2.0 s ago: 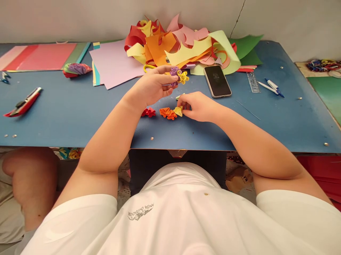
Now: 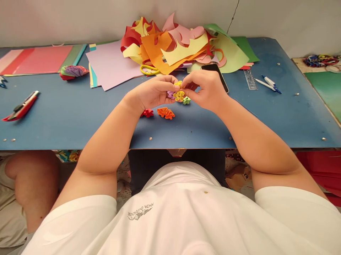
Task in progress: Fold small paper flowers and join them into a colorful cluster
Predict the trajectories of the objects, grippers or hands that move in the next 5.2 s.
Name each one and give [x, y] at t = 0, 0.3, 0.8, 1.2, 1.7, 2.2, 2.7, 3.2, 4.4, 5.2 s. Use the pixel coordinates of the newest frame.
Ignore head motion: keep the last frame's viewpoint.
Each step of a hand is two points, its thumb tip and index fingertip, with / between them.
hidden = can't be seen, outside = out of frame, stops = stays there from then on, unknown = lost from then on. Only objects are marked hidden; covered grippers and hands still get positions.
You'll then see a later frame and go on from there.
purple and yellow paper flower cluster: [176, 94] [177, 91] [176, 94] [176, 95] [176, 95] [177, 99] [177, 100] [176, 102] [180, 97] [179, 97]
left hand: [183, 89]/[175, 87] [180, 87]/[175, 85] [178, 92]/[179, 83] [183, 93]/[177, 87] [179, 90]/[176, 87] [176, 94]/[176, 94] [175, 95]/[174, 96] [172, 96]/[172, 98] [178, 91]/[178, 91] [180, 88]/[181, 95]
right hand: [176, 92]/[178, 91] [174, 87]/[184, 85] [175, 88]/[179, 89] [182, 91]/[180, 94] [178, 90]/[182, 90] [184, 94]/[178, 96] [180, 94]/[181, 96] [182, 97]/[176, 98] [179, 88]/[175, 88] [176, 90]/[175, 84]

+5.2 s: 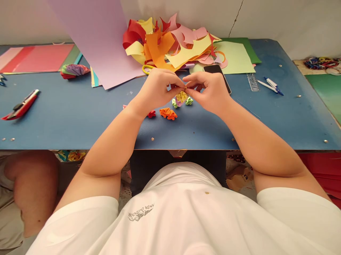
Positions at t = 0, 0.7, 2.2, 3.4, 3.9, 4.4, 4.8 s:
purple and yellow paper flower cluster: [181, 97] [184, 87] [178, 87] [174, 83] [175, 84] [178, 85] [179, 87]
left hand: [183, 89]/[184, 95] [197, 80]/[184, 87] [188, 95]/[183, 89] [179, 94]/[179, 84] [180, 94]/[178, 86] [187, 87]/[179, 80] [189, 88]/[178, 84]
right hand: [179, 91]/[178, 85] [185, 78]/[188, 79] [182, 91]/[185, 91] [221, 76]/[221, 75] [213, 89]/[222, 84] [223, 82]/[225, 83] [217, 87]/[222, 85]

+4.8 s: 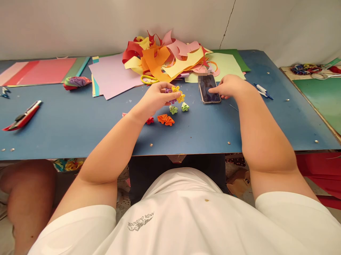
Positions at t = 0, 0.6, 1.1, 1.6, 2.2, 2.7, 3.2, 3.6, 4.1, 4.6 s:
left hand: [184, 96]/[174, 92] [181, 96]/[175, 93] [181, 94]/[174, 92] [180, 85]/[171, 90] [178, 87]/[172, 92] [177, 85]/[173, 91] [172, 88]/[173, 88] [174, 83]/[171, 85] [181, 95]/[174, 93] [179, 99]/[174, 94]
right hand: [211, 93]/[216, 92] [211, 91]/[216, 91] [211, 85]/[214, 85] [175, 124]/[177, 127] [177, 106]/[180, 107] [173, 101]/[188, 103] [179, 99]/[177, 93] [178, 100]/[176, 97] [178, 95]/[173, 96] [177, 101]/[173, 99]

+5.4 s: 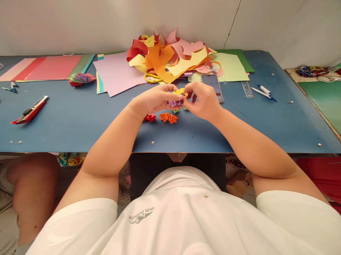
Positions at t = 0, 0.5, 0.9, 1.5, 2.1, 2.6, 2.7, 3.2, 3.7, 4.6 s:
purple and yellow paper flower cluster: [177, 99] [177, 97] [176, 99] [175, 102] [176, 108] [176, 107] [177, 107] [176, 111] [177, 110] [178, 107]
left hand: [186, 102]/[177, 95] [182, 99]/[178, 91] [181, 101]/[179, 93] [181, 103]/[182, 94] [177, 104]/[172, 103] [177, 103]/[173, 103] [176, 103]/[172, 103] [176, 103]/[172, 104] [174, 106]/[171, 106] [175, 101]/[174, 101]
right hand: [184, 98]/[182, 97] [185, 94]/[181, 98] [180, 97]/[178, 98] [182, 99]/[179, 99] [177, 102]/[176, 95] [176, 101]/[177, 101] [177, 101]/[175, 99] [177, 103]/[175, 106] [177, 103]/[175, 101] [177, 101]/[176, 102]

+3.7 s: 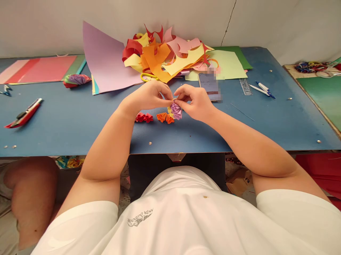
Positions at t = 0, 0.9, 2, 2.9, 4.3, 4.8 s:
left hand: [172, 106]/[168, 106] [173, 101]/[171, 101] [174, 102]/[171, 103] [177, 100]/[174, 101] [181, 102]/[173, 102] [177, 100]/[173, 101]

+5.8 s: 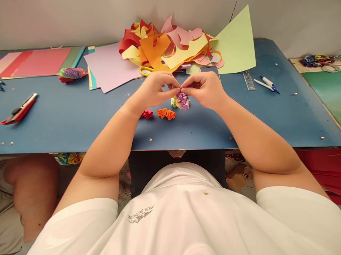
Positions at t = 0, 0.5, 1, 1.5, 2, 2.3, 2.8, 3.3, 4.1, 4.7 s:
purple and yellow paper flower cluster: [182, 101] [179, 100] [179, 97] [180, 96] [179, 92] [179, 92] [177, 92] [177, 89] [177, 89] [173, 83]
left hand: [179, 91]/[178, 95] [186, 88]/[172, 91] [191, 88]/[174, 87] [189, 84]/[177, 87] [189, 88]/[179, 85] [191, 81]/[180, 84] [188, 83]/[180, 84] [188, 80]/[178, 83] [187, 82]/[176, 83] [181, 76]/[176, 78]
right hand: [176, 92]/[178, 92] [173, 89]/[175, 93] [176, 85]/[178, 89] [179, 86]/[177, 86] [179, 89]/[179, 88] [186, 84]/[184, 90] [184, 86]/[181, 87] [181, 87]/[179, 90] [181, 87]/[180, 89] [179, 82]/[183, 77]

